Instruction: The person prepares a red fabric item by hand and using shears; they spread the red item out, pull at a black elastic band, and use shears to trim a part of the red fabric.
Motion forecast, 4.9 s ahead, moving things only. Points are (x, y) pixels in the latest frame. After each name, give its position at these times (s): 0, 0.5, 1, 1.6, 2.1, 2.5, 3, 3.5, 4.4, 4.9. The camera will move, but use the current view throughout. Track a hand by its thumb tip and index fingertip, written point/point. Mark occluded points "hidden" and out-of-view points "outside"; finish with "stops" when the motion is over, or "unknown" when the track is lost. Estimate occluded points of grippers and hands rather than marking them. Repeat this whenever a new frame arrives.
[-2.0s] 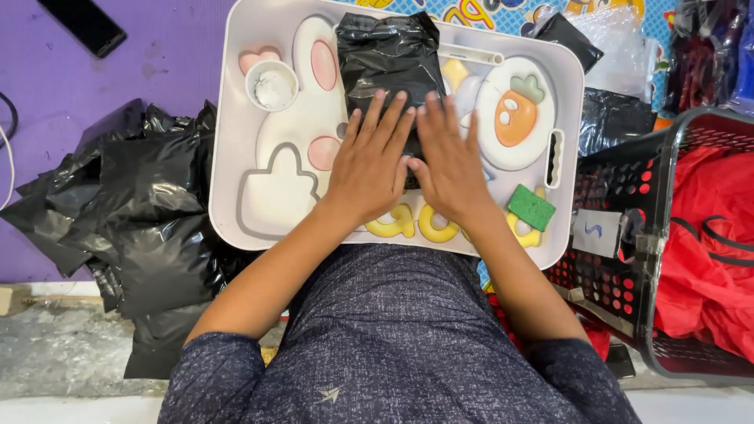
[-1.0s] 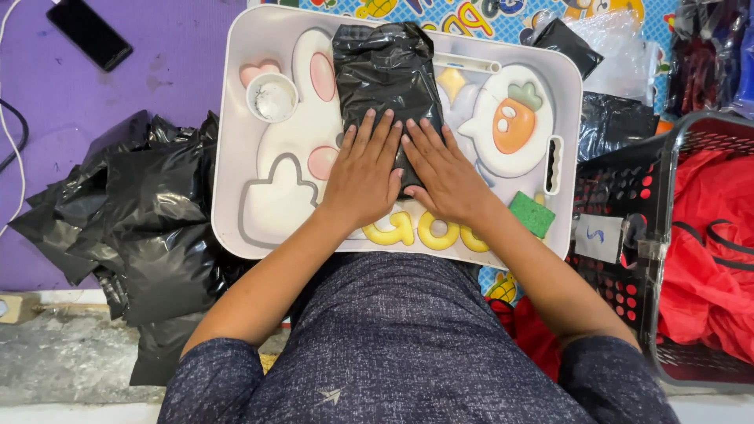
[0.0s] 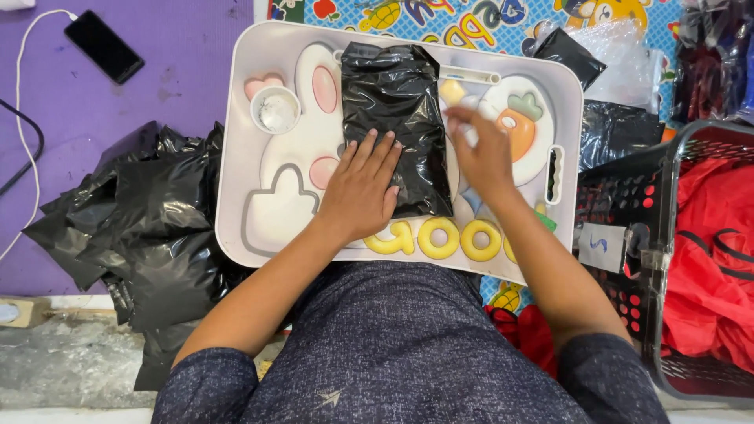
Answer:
left hand: (395, 187)/(399, 146) (396, 190)/(398, 146) (395, 190)/(396, 144) (394, 187)/(397, 146) (393, 188)/(396, 148) (394, 227)/(392, 160) (377, 160)/(369, 153) (373, 117)/(346, 105) (395, 119)/(384, 82) (374, 110)/(363, 71)
right hand: (454, 129)/(445, 112) (456, 45)/(454, 53) (371, 110)/(349, 87) (410, 227)/(395, 164) (410, 231)/(396, 168) (424, 220)/(402, 180) (444, 180)/(451, 119) (435, 135)/(449, 110) (397, 135)/(401, 91) (396, 132)/(397, 94)

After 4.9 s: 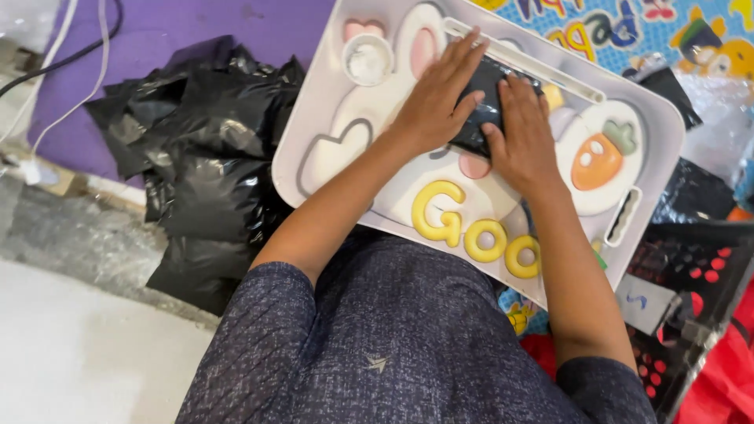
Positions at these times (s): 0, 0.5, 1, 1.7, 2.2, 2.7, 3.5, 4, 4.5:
black plastic mailer bag: (489, 106) (440, 140) (141, 210) (245, 263) stops
left hand: (473, 92)/(478, 47) (428, 131)/(405, 123) (128, 197)/(143, 174) (172, 261)/(170, 239) unknown
right hand: (487, 122)/(501, 83) (453, 167)/(477, 113) (442, 204)/(454, 168) (446, 212)/(460, 177) (482, 205)/(491, 183) (580, 202)/(595, 185) outside outside outside

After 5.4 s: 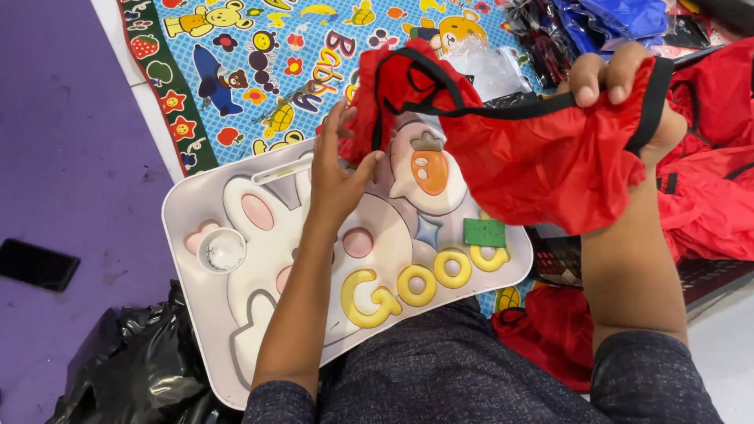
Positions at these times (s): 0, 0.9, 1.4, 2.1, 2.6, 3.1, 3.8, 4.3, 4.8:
red fabric cover with black elastic trim: (518, 147) (271, 112) (239, 126) (310, 210) (346, 256) (312, 203) (250, 152) (322, 246) (265, 168)
left hand: (378, 153)/(342, 98) (265, 140)/(267, 102) (254, 152)/(271, 143) (266, 209)/(290, 247) (297, 197)/(305, 177) (134, 226)/(171, 191) outside (52, 351)/(69, 293) unknown
right hand: (644, 106)/(618, 101) (463, 258)/(433, 260) (444, 233)/(438, 230) (369, 168)/(360, 174) (354, 192)/(372, 209) (455, 137)/(429, 116) (553, 16)/(544, 9) (506, 117)/(471, 119) (487, 138)/(470, 123)

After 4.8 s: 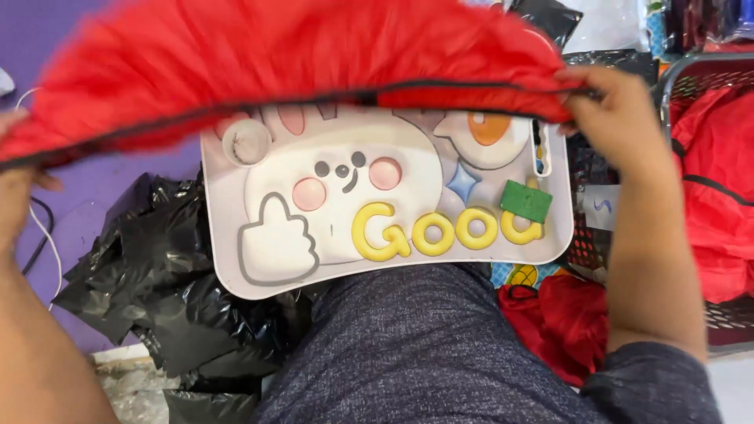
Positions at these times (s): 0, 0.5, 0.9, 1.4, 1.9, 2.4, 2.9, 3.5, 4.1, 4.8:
red fabric cover with black elastic trim: (306, 65) (337, 109) (342, 107) (335, 104) (310, 67) (285, 67) (298, 67) (308, 65) (314, 67) (318, 83)
right hand: (573, 94)/(558, 70) (551, 161)/(556, 127) (525, 169)/(547, 158) (478, 185)/(501, 183) (461, 110)/(495, 88) (447, 105)/(432, 97) (459, 94)/(459, 102) (441, 98)/(445, 91) (475, 72)/(472, 85) (448, 102)/(445, 103)

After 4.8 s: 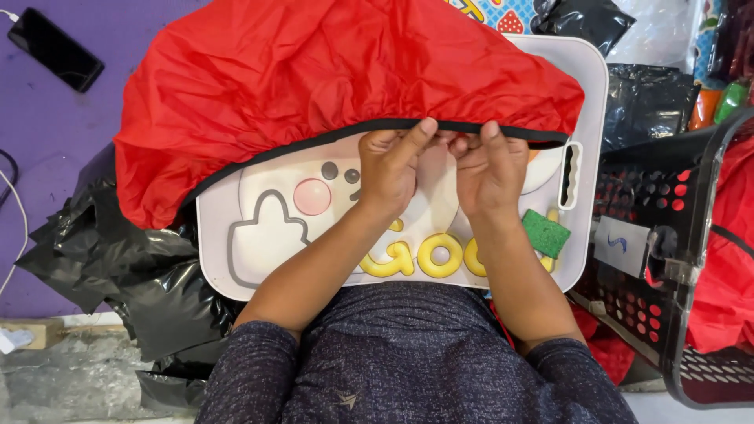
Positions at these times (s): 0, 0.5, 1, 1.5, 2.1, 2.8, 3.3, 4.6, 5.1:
red fabric cover with black elastic trim: (342, 77) (349, 76) (361, 86) (366, 82) (385, 88) (387, 86) (390, 84) (391, 94) (392, 91)
left hand: (428, 123)/(427, 123) (397, 116)/(410, 113) (429, 123)/(447, 143) (373, 112)/(420, 139) (443, 126)/(457, 155) (448, 140)/(447, 149) (442, 132)/(447, 145) (426, 137)/(444, 160) (443, 143)/(447, 152)
right hand: (488, 122)/(485, 122) (515, 116)/(504, 135) (480, 129)/(477, 130) (524, 119)/(513, 136) (469, 139)/(470, 135) (473, 131)/(467, 146) (471, 130)/(463, 142) (478, 136)/(462, 153) (481, 132)/(470, 144)

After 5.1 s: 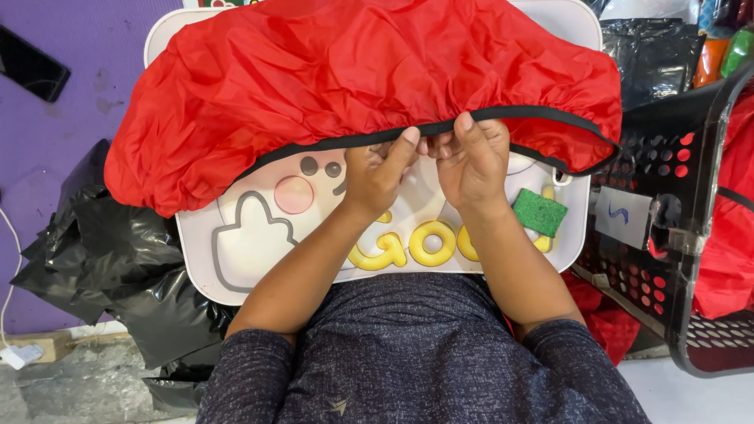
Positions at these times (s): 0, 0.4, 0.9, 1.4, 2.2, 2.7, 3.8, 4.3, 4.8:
red fabric cover with black elastic trim: (359, 77) (361, 73) (376, 76) (346, 141) (390, 165) (425, 153) (340, 210) (326, 217) (302, 232)
left hand: (419, 130)/(423, 139) (419, 123)/(427, 140) (409, 178)/(410, 169) (374, 176)/(383, 173) (371, 201)/(370, 197) (388, 195)/(384, 200) (383, 197)/(386, 200) (361, 180)/(371, 179) (340, 193)/(350, 189)
right hand: (461, 113)/(450, 127) (461, 117)/(454, 116) (452, 118)/(454, 118) (450, 212)/(450, 196) (381, 206)/(378, 202) (417, 210)/(412, 198) (643, 222)/(624, 215) (583, 222)/(569, 221) (566, 204)/(557, 208)

